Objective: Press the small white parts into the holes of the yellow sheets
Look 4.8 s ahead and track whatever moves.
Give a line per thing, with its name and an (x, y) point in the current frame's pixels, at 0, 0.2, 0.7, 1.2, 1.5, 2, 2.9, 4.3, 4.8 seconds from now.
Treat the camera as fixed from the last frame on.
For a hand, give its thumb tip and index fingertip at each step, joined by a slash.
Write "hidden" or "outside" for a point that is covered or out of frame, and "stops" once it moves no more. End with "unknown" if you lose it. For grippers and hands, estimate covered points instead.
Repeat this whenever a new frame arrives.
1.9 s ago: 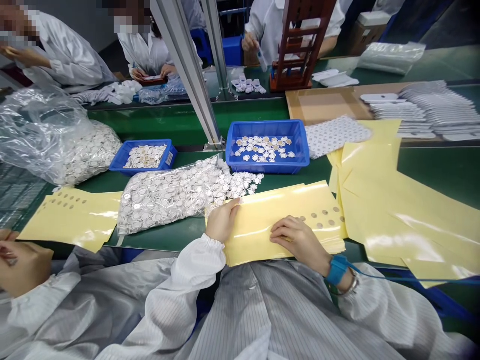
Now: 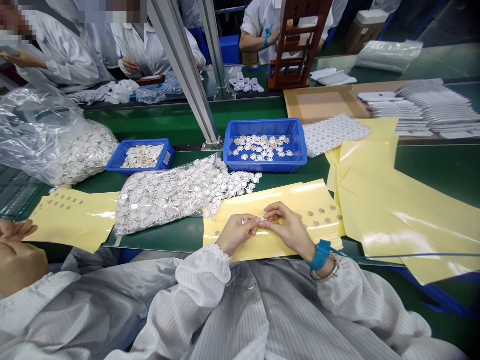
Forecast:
small white round part: hidden hidden hidden hidden (242, 190) (268, 215) (266, 214) hidden hidden
left hand: (263, 218)/(259, 229) (257, 204)/(258, 219) (235, 189)/(237, 188) (243, 191)/(240, 187) (247, 191)/(247, 195) (269, 211)/(266, 217) (269, 212)/(266, 218) (257, 188)/(254, 183) (253, 187)/(253, 188)
right hand: (261, 222)/(264, 214) (260, 218)/(260, 218) (286, 206)/(283, 207) (289, 215)/(287, 215) (279, 221)/(281, 224) (279, 220)/(282, 221) (268, 212)/(271, 213) (284, 232)/(285, 233) (282, 199)/(282, 199)

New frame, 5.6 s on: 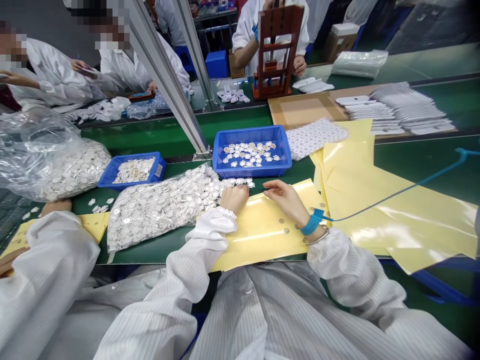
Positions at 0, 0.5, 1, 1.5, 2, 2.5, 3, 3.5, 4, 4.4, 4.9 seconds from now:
small white round part: (248, 187) (257, 203) (259, 210) (259, 210) (259, 208) hidden hidden hidden hidden hidden hidden
left hand: (247, 189)/(246, 191) (259, 202)/(255, 213) (259, 210)/(260, 216) (259, 210)/(260, 217) (260, 207)/(261, 212) (254, 144)/(251, 153) (251, 184)/(251, 186) (249, 186)/(252, 184) (255, 189)/(254, 187) (258, 187)/(260, 183) (261, 189)/(260, 188)
right hand: (265, 192)/(264, 187) (259, 201)/(264, 192) (262, 204)/(264, 207) (260, 205)/(263, 208) (259, 206)/(265, 196) (278, 186)/(272, 185) (281, 220)/(282, 221) (280, 219)/(282, 218) (280, 218)/(281, 217) (283, 213)/(286, 213) (280, 199)/(284, 202)

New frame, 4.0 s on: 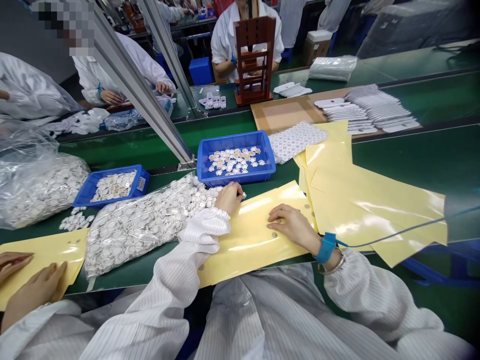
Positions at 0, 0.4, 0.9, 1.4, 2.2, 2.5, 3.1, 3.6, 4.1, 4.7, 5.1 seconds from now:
small white round part: hidden (249, 195) (248, 195) (255, 214) (254, 214) (248, 219) hidden hidden hidden hidden hidden
small white round part: hidden hidden hidden hidden hidden hidden hidden (225, 201) (256, 222) stops
left hand: (243, 196)/(242, 195) (246, 194)/(248, 189) (249, 196)/(248, 195) (253, 213)/(256, 213) (254, 214)/(255, 214) (250, 203)/(254, 210) (229, 207)/(231, 203) (226, 202)/(228, 205) (256, 220)/(260, 229) stops
right hand: (269, 224)/(269, 223) (270, 219)/(274, 219) (266, 206)/(270, 208) (256, 212)/(258, 213) (254, 213)/(259, 211) (254, 213)/(249, 214) (272, 235)/(274, 236) (273, 236)/(277, 237) (260, 220)/(261, 222) (259, 221)/(261, 222) (256, 222)/(261, 216)

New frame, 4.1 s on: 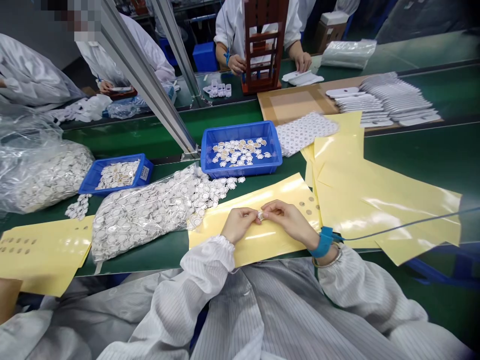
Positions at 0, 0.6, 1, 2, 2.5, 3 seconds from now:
small white round part: hidden hidden hidden (232, 182) (264, 208) (265, 210)
left hand: (259, 212)/(263, 221) (260, 213)/(263, 222) (262, 210)/(263, 219) (234, 185)/(231, 186) (265, 209)/(264, 215) (264, 210)/(266, 215)
right hand: (264, 213)/(265, 215) (263, 213)/(264, 215) (260, 214)/(265, 209) (284, 212)/(284, 213) (281, 211)/(284, 212) (268, 208)/(270, 209)

